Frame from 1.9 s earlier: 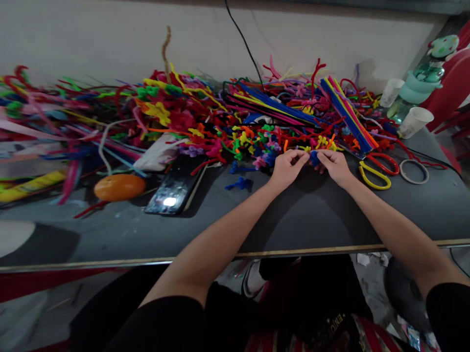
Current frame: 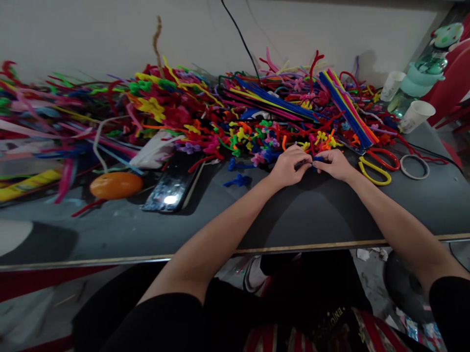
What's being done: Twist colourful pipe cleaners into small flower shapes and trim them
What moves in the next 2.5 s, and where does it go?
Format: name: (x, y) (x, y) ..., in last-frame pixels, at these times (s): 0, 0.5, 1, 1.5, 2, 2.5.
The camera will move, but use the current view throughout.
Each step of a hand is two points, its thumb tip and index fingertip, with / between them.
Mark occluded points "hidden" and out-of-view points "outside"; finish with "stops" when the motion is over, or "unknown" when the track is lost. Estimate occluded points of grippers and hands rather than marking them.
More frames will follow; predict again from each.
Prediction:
small blue pipe cleaner flower: (316, 161) (315, 152) (312, 154) (313, 152) (313, 156) (314, 158)
left hand: (311, 163)/(311, 166) (310, 156)/(308, 157) (308, 155)/(312, 150) (309, 156)/(310, 152) (309, 157)/(309, 156) (310, 159)/(310, 160)
right hand: (310, 165)/(314, 167) (313, 153)/(312, 146) (311, 152)/(311, 151) (309, 156)/(310, 151) (309, 158)/(310, 159) (308, 162)/(311, 164)

